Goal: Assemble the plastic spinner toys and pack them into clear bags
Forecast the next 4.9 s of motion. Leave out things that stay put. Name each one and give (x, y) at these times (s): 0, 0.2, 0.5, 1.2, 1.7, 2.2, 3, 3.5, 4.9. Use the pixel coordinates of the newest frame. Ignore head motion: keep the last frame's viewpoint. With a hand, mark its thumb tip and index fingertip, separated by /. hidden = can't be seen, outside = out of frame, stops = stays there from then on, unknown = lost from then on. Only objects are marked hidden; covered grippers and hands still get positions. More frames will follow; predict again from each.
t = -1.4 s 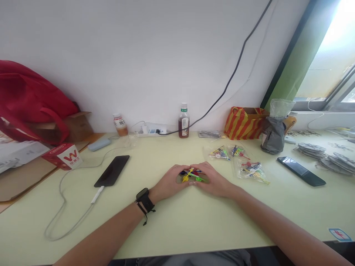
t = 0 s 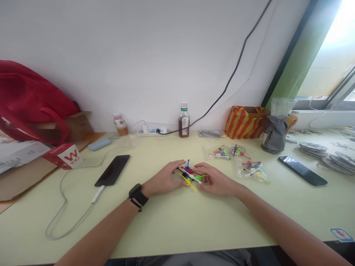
black plastic spinner: (185, 175) (185, 176) (177, 179) (173, 184) (175, 179) (177, 179) (174, 178) (176, 180) (176, 180)
blue plastic spinner: (187, 168) (185, 168) (181, 176) (179, 178) (184, 175) (186, 176) stops
yellow plastic spinner: (189, 183) (191, 183) (191, 181) (191, 182) (191, 185) (194, 186) stops
left hand: (187, 184)/(188, 162) (189, 187)/(189, 162) (191, 188)/(193, 168) (180, 197)/(186, 167) (191, 187)/(191, 174) (192, 187)/(195, 173) (190, 184)/(191, 164) (191, 183)/(191, 161) (181, 125)/(179, 129)
right hand: (200, 188)/(190, 173) (197, 195)/(186, 173) (195, 185)/(189, 174) (199, 181)/(195, 179) (199, 179)/(194, 180) (195, 190)/(192, 169) (198, 172)/(195, 162) (201, 143)/(204, 141) (187, 142)/(186, 124)

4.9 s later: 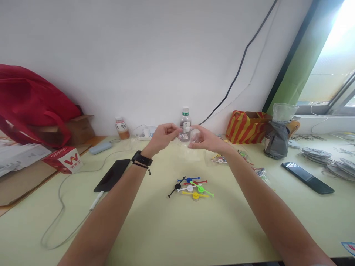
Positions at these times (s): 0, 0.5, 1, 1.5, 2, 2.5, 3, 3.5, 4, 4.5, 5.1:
black plastic spinner: (177, 186) (177, 186) (177, 186) (177, 186) (177, 186) (177, 186) (177, 186) (177, 186) (177, 186) (177, 186) (169, 172)
clear plastic bag: (187, 143) (186, 142) (188, 143) (185, 141) (183, 142) (188, 145) (188, 147) (188, 144) (188, 148) (180, 151) (181, 152)
left hand: (183, 130)/(181, 134) (173, 136)/(175, 131) (179, 138)/(181, 139) (181, 143)/(185, 135) (175, 127)/(193, 136) (171, 128)/(197, 142) (170, 129)/(196, 145) (190, 141)/(185, 123) (189, 158)/(194, 139) (182, 161)/(179, 145) (181, 161)/(182, 151)
right hand: (189, 147)/(188, 129) (196, 139)/(195, 128) (192, 136)/(197, 141) (195, 132)/(196, 136) (195, 135)/(185, 143) (200, 133)/(180, 146) (200, 131)/(177, 147) (201, 126)/(186, 142) (192, 134)/(187, 146) (186, 177)/(183, 175) (170, 176)/(170, 176)

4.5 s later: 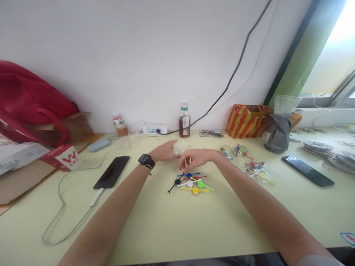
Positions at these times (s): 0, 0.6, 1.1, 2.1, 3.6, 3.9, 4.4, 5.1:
black plastic spinner: (177, 182) (168, 169) (196, 133) (190, 141) (173, 155) (176, 155) (177, 155) (184, 160)
blue plastic spinner: (189, 175) (189, 175) (189, 175) (189, 175) (189, 166) (201, 129) (187, 143) (188, 159)
clear plastic bag: (180, 147) (181, 148) (182, 151) (182, 152) (176, 155) (179, 154) (181, 153) (188, 157)
left hand: (182, 157)/(178, 141) (181, 157)/(182, 147) (182, 152)/(186, 148) (181, 145)/(188, 149) (177, 139)/(183, 152) (180, 140)/(186, 151) (184, 139)/(190, 149) (181, 139)/(190, 152)
right hand: (185, 173)/(182, 171) (169, 172)/(169, 172) (199, 127)/(202, 127) (199, 139)/(197, 140) (185, 166)/(183, 168) (203, 121)/(204, 124) (193, 139)/(193, 139) (192, 143)/(189, 145)

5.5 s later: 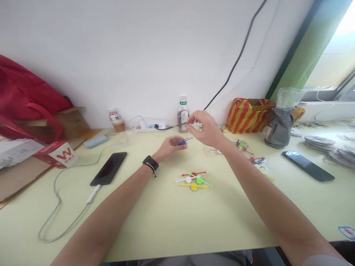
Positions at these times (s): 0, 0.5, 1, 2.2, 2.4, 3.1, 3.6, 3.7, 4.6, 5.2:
blue plastic spinner: (183, 143) (183, 147) (186, 149) (189, 147) (190, 147) (192, 141) (188, 150) stops
red plastic spinner: (194, 174) (192, 173) (192, 130) (185, 146) (185, 147) (184, 140) (185, 148) (184, 148) hidden hidden
green plastic spinner: (200, 181) (200, 181) (200, 181) (200, 181) (200, 181) (200, 181) (200, 181) (200, 181) (198, 153) (188, 129)
left hand: (187, 149)/(187, 143) (188, 153)/(186, 143) (190, 154)/(190, 148) stops
right hand: (192, 127)/(189, 127) (201, 176)/(200, 175) (195, 125)/(194, 127) (186, 129)/(195, 136) (185, 129)/(191, 137) (193, 131)/(192, 133) (189, 134)/(188, 137) (189, 134)/(187, 134) (195, 150)/(192, 149) (194, 123)/(192, 123)

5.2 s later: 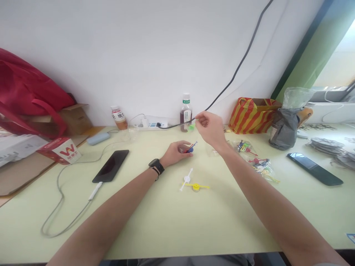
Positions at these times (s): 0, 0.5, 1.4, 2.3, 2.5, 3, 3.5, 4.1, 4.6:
green plastic spinner: (191, 128) (185, 145) (183, 145) (182, 148) (182, 147) (183, 143) (181, 144) stops
white plastic spinner: (187, 179) (187, 179) hidden (193, 141) (191, 141) (188, 145) (187, 145) (186, 146) (185, 144)
yellow plastic spinner: (196, 187) (196, 187) (196, 187) (196, 187) (196, 187) (196, 187) (196, 187) (196, 187) (176, 176)
left hand: (193, 155)/(191, 146) (192, 153)/(191, 146) (190, 147)/(187, 142) (194, 152)/(190, 144) (193, 152)/(189, 145) (192, 149)/(189, 143) (194, 154)/(188, 153) (192, 153)/(188, 152) (191, 152)/(185, 149)
right hand: (197, 122)/(195, 122) (196, 131)/(195, 133) (183, 172)/(178, 173) (196, 133)/(193, 134) (198, 133)/(194, 134) (195, 134)/(195, 137) (194, 132)/(193, 133) (191, 133)/(189, 132) (181, 180)/(180, 182)

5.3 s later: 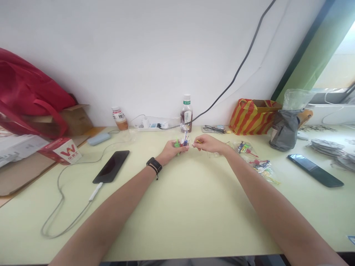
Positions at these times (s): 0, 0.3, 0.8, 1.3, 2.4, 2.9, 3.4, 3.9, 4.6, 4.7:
blue plastic spinner: (185, 143) (191, 149) (192, 148) (193, 148) (191, 147) (191, 149) (197, 151) (204, 167) (197, 199) (195, 203)
red plastic spinner: hidden hidden hidden hidden hidden hidden (191, 155) (195, 174) (189, 201) (190, 205)
green plastic spinner: (177, 145) (182, 148) (182, 149) (183, 149) (181, 148) (181, 149) (187, 152) (190, 171) (183, 195) (186, 197)
white plastic spinner: (183, 142) (188, 147) (188, 147) (189, 147) (188, 146) hidden hidden hidden (193, 195) (195, 197)
yellow plastic spinner: (200, 142) (212, 136) (194, 128) (193, 130) (186, 141) (187, 145) (194, 149) (198, 166) (191, 189) (194, 192)
clear plastic bag: (182, 143) (187, 146) (187, 145) (188, 145) (188, 144) (188, 144) (191, 147) (196, 160) (191, 190) (194, 191)
left hand: (189, 148)/(188, 147) (193, 152)/(190, 150) (194, 152)/(191, 150) (194, 151)/(190, 149) (193, 149)/(188, 148) (193, 148)/(182, 127) (189, 139)/(185, 138) (192, 152)/(189, 135) (192, 173)/(193, 172) (191, 172)/(194, 173)
right hand: (192, 146)/(197, 150) (205, 126)/(204, 133) (198, 121)/(195, 123) (197, 124)/(195, 125) (195, 133)/(192, 133) (198, 138)/(198, 141) (198, 136)/(197, 140) (210, 155)/(212, 126) (199, 177)/(201, 179) (201, 173)/(202, 174)

